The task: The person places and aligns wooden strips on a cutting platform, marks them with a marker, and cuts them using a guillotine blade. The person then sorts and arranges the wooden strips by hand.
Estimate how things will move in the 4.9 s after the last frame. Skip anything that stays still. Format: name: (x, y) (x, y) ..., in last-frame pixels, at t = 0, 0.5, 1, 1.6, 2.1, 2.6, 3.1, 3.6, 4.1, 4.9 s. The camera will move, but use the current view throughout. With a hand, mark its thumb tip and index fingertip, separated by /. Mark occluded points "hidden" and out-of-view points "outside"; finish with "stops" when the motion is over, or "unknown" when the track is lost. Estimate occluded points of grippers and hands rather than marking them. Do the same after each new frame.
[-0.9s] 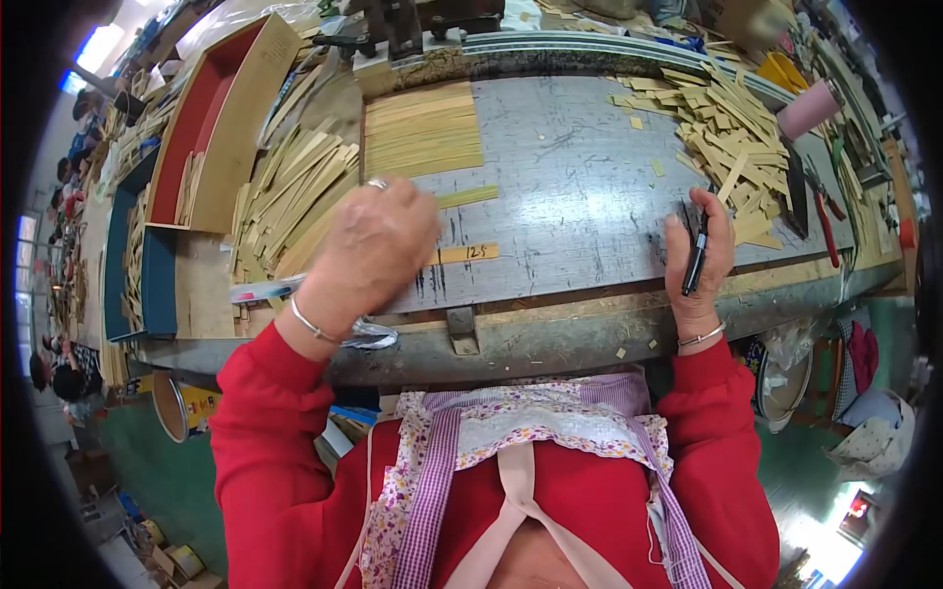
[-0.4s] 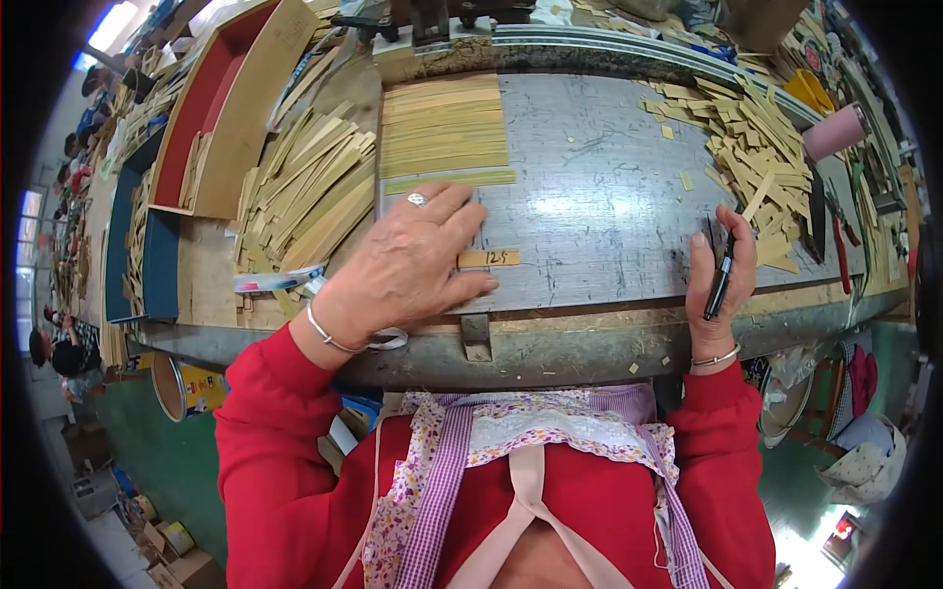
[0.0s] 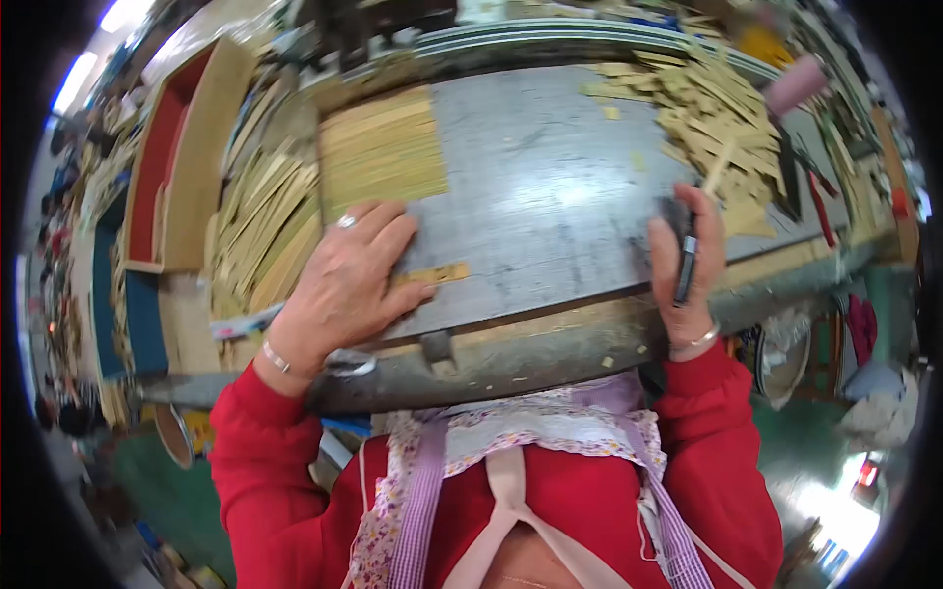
black marker pen: (687, 261) (746, 240) (738, 236) (736, 235) (737, 231) (694, 228) (668, 236) (693, 231) stops
tan wooden strip: hidden hidden (684, 157) (635, 177) (412, 231) (389, 223) (394, 209) stops
pale wooden strip: (718, 168) (718, 168) (718, 168) (718, 168) (718, 168) (682, 170) (643, 168) (648, 149) (427, 242) (381, 233)
short wooden strip piece: hidden (700, 226) (700, 226) (700, 226) (700, 226) (694, 219) (687, 213) stops
left hand: (426, 289)/(412, 224) (601, 161)/(609, 128) (697, 199)/(690, 188) (619, 170)/(619, 167) (367, 250)/(369, 251) (431, 313)/(420, 252) (439, 290)/(429, 226) (636, 173)/(612, 163) (392, 247)/(385, 250) (427, 315)/(408, 253)
right hand: (655, 223)/(682, 190) (726, 213)/(755, 189) (728, 210)/(748, 185) (726, 208)/(747, 184) (719, 204)/(738, 182) (676, 200)/(693, 166) (644, 209)/(660, 170) (669, 214)/(693, 177) stops

